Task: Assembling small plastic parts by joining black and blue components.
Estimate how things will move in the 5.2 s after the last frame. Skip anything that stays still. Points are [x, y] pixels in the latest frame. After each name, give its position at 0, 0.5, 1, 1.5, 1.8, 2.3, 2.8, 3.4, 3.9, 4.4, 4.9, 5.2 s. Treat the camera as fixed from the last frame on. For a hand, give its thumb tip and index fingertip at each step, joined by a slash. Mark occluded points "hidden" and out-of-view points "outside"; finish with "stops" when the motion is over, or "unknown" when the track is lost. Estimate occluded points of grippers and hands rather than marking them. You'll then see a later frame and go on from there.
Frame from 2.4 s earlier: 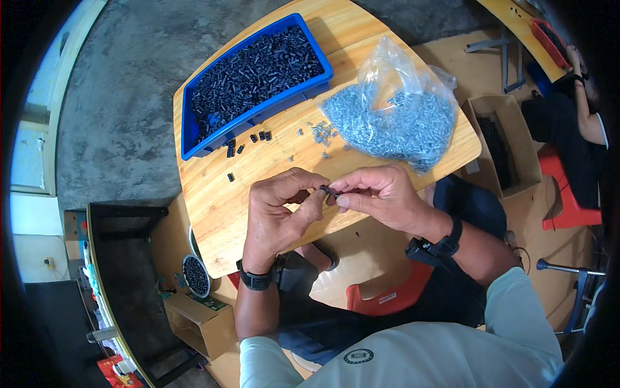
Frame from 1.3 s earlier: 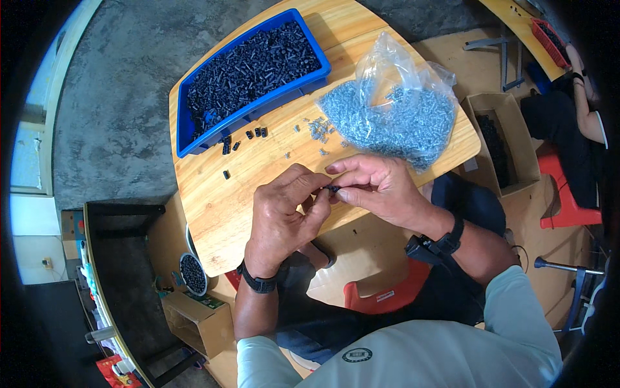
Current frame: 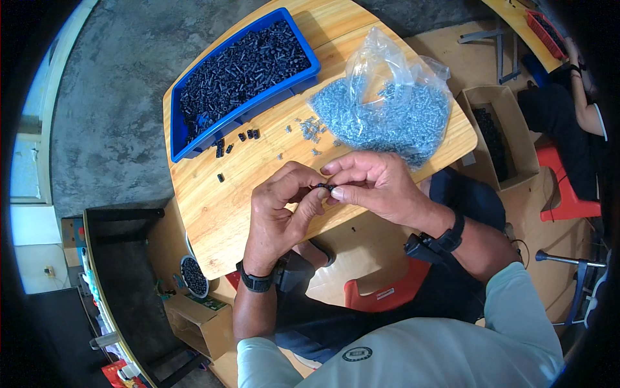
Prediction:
small black plastic part: [326, 186] [331, 186] [332, 177] hidden hidden hidden hidden hidden hidden [194, 279] hidden hidden
left hand: [324, 192]/[324, 186] [326, 193]/[329, 179] [337, 189]/[331, 166] [337, 194]/[335, 171] [350, 202]/[341, 177] [353, 204]/[346, 179] [354, 215]/[342, 191] [353, 208]/[343, 186] [353, 198]/[339, 180] [204, 275]/[195, 270] [194, 254]/[191, 250] [211, 177]/[209, 175]
right hand: [337, 191]/[325, 169] [336, 190]/[325, 171] [338, 181]/[328, 160] [336, 191]/[332, 188] [339, 198]/[336, 204] [344, 196]/[342, 205] [343, 205]/[346, 214] [346, 201]/[350, 208] [349, 188]/[348, 196] [340, 198]/[328, 203] [329, 202]/[321, 206] [336, 199]/[323, 206]

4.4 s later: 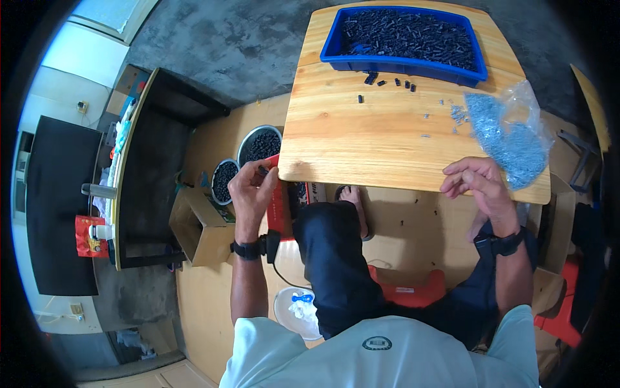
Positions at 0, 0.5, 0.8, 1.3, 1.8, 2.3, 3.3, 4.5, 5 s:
small black plastic part: [360, 99] [360, 99] [360, 99] [404, 122] [451, 153] [478, 148] [470, 166] [470, 160] [470, 160]
left hand: [275, 173]/[269, 164] [290, 146]/[288, 141] [348, 93]/[344, 91] [357, 103]/[357, 104] [449, 151]/[455, 148] [479, 154]/[485, 139] [467, 169]/[473, 159] [442, 133]/[443, 128] [438, 120]/[439, 117]
right hand: [467, 171]/[446, 173] [452, 171]/[439, 171] [463, 170]/[447, 171] [460, 172]/[443, 172] [470, 155]/[453, 161] [484, 154]/[472, 150] [474, 170]/[463, 170] [472, 165]/[470, 166] [472, 165]/[470, 167]

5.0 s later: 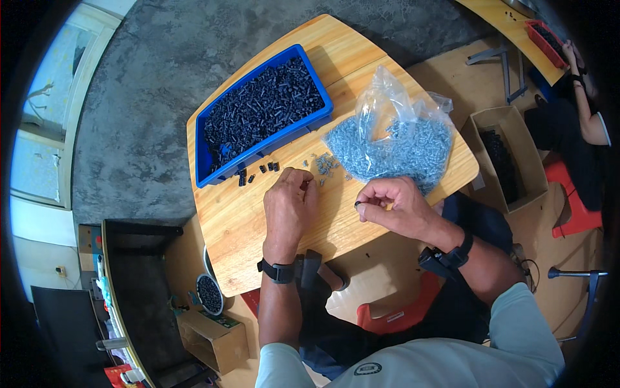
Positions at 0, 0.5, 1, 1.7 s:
left hand: [312, 183]/[311, 179] [331, 181]/[331, 174] [330, 183]/[328, 180] [334, 189]/[329, 188]

